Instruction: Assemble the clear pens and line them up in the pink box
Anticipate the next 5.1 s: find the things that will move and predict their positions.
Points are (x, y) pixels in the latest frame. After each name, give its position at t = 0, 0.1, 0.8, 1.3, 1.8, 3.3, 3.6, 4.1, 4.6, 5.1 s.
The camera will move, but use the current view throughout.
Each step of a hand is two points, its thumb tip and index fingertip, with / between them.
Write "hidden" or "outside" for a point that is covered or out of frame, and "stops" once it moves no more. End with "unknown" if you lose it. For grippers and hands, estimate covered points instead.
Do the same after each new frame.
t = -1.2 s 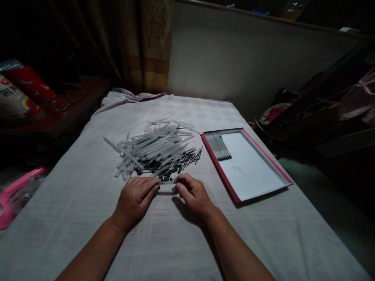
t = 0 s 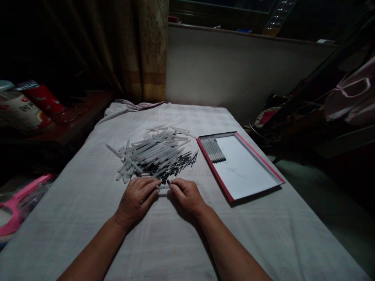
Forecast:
clear pen: (162, 186) (162, 185) (167, 182) (167, 182) (166, 183) (166, 182) (171, 184) (170, 184) (169, 184) (199, 149)
left hand: (156, 190)/(160, 183) (147, 181)/(148, 171) (134, 180)/(137, 170) (136, 181)/(141, 174) (140, 183)/(149, 179) (154, 179)/(153, 178) (161, 186)/(159, 186) (162, 186)/(160, 186) (161, 186)/(160, 186) (155, 181)/(155, 177)
right hand: (171, 185)/(169, 190) (174, 183)/(172, 188) (177, 181)/(174, 179) (179, 182)/(176, 180) (177, 183)/(172, 181) (178, 188)/(173, 187) (181, 187)/(179, 187) (180, 189)/(176, 188) (179, 189)/(174, 190) (212, 158)/(207, 154)

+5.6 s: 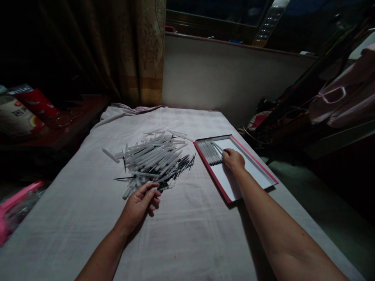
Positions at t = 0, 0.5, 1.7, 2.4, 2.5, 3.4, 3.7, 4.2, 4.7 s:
clear pen: hidden hidden (164, 167) (175, 166) (166, 177) (151, 186) stops
thin black ink refill: hidden hidden hidden hidden hidden (158, 192) (159, 191) (181, 177) (181, 177)
left hand: (158, 189)/(157, 187) (159, 190)/(158, 188) (145, 183)/(147, 187) (145, 184)/(147, 186) (145, 186)/(145, 185) (142, 192)/(142, 183) (143, 192)/(146, 186) (140, 192)/(145, 185) (140, 192)/(145, 186)
right hand: (224, 153)/(222, 151) (220, 153)/(217, 152) (169, 170)/(164, 169) (181, 161)/(184, 160) (175, 169)/(179, 168) (173, 191)/(171, 192) (174, 190)/(172, 191) (194, 173)/(194, 174) (194, 173)/(195, 174)

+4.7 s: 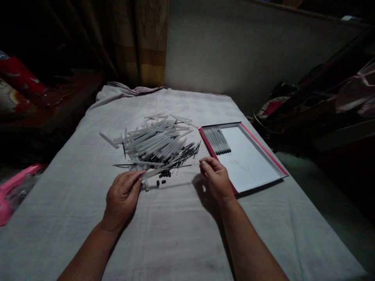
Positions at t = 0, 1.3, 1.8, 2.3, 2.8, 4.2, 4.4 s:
clear pen: (152, 173) (153, 173) (152, 174) (154, 173) (160, 180) stops
small black end plug: (163, 182) (162, 181) (166, 180) (171, 178) stops
left hand: (140, 180)/(145, 174) (142, 182)/(148, 175) (142, 184)/(147, 176) (145, 185)/(153, 177) (148, 186)/(156, 178) (152, 188)/(160, 178) (152, 188)/(160, 179)
right hand: (199, 162)/(200, 163) (163, 186)/(161, 184) (168, 182)/(164, 181) (172, 181)/(171, 176) (175, 183)/(168, 180) (176, 183)/(172, 182) (175, 183)/(172, 178)

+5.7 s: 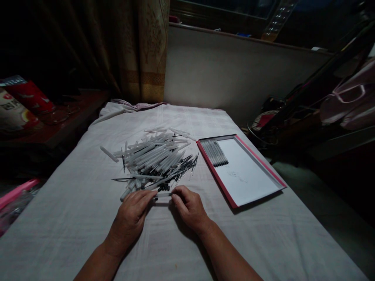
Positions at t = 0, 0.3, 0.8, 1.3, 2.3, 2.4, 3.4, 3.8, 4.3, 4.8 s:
clear pen: (160, 194) (160, 193) (161, 195) (161, 195) (172, 188) (173, 189) (168, 191) (164, 191) (164, 192) (169, 204)
clear pen cap: hidden hidden hidden (145, 200) (145, 200) (146, 200) (142, 194) (144, 192) (145, 193) (158, 205)
left hand: (149, 202)/(157, 193) (150, 202)/(157, 193) (151, 203)/(159, 194) (151, 203)/(159, 195) (142, 202)/(146, 197) (143, 203)/(149, 197) (141, 190)/(134, 189) (144, 193)/(137, 192) (146, 193)/(141, 191) (160, 207)/(162, 204)
right hand: (174, 196)/(171, 197) (174, 197)/(171, 195) (174, 195)/(173, 202) (173, 196)/(175, 206) (185, 182)/(187, 184) (186, 181)/(187, 183) (183, 189)/(181, 188) (181, 190)/(178, 189) (180, 191)/(177, 190) (179, 208)/(176, 208)

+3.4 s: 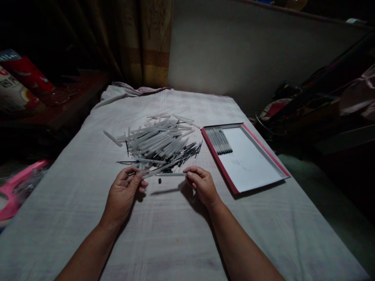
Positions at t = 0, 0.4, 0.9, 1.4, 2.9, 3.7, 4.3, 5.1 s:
clear pen: (171, 175) (167, 175) (167, 176) (172, 187) (232, 135) (227, 138) (227, 137) (230, 140)
clear pen cap: (145, 176) (148, 175) (148, 176) (161, 187) hidden hidden hidden hidden
left hand: (144, 172)/(138, 172) (147, 175)/(141, 174) (149, 176)/(144, 174) (163, 189)/(164, 186) (153, 178)/(154, 175) stops
right hand: (186, 174)/(184, 173) (184, 175)/(181, 174) (182, 175)/(179, 175) (181, 191)/(178, 191) (235, 139)/(234, 137) (219, 140)/(224, 133) (218, 138)/(220, 131) (232, 135)/(230, 129)

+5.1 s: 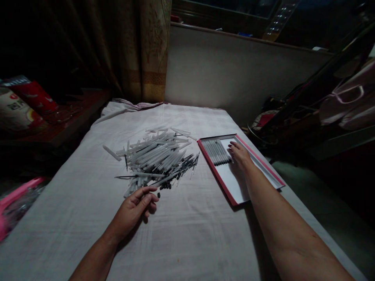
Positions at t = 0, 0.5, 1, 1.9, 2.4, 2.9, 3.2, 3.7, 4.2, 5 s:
clear pen barrel: hidden (160, 182) (157, 185) (159, 184) (155, 187) (155, 187) (155, 187) (159, 189) (151, 187) (160, 193)
thin black ink refill: hidden hidden hidden (173, 179) (174, 180) (192, 171) (184, 176) (169, 185) hidden hidden
left hand: (153, 194)/(155, 191) (155, 195)/(155, 191) (138, 188)/(142, 196) (152, 198)/(155, 186) (149, 196)/(152, 190) (146, 195)/(150, 186) (147, 195)/(151, 186) (150, 197)/(155, 189) (146, 195)/(150, 188) (152, 198)/(158, 190)
right hand: (227, 146)/(225, 141) (228, 159)/(224, 155) (205, 159)/(199, 157) (177, 183)/(172, 181) (183, 185)/(174, 181) (214, 157)/(209, 157) (203, 162)/(199, 161) (178, 176)/(172, 173) (161, 199)/(158, 193) (175, 193)/(171, 189)

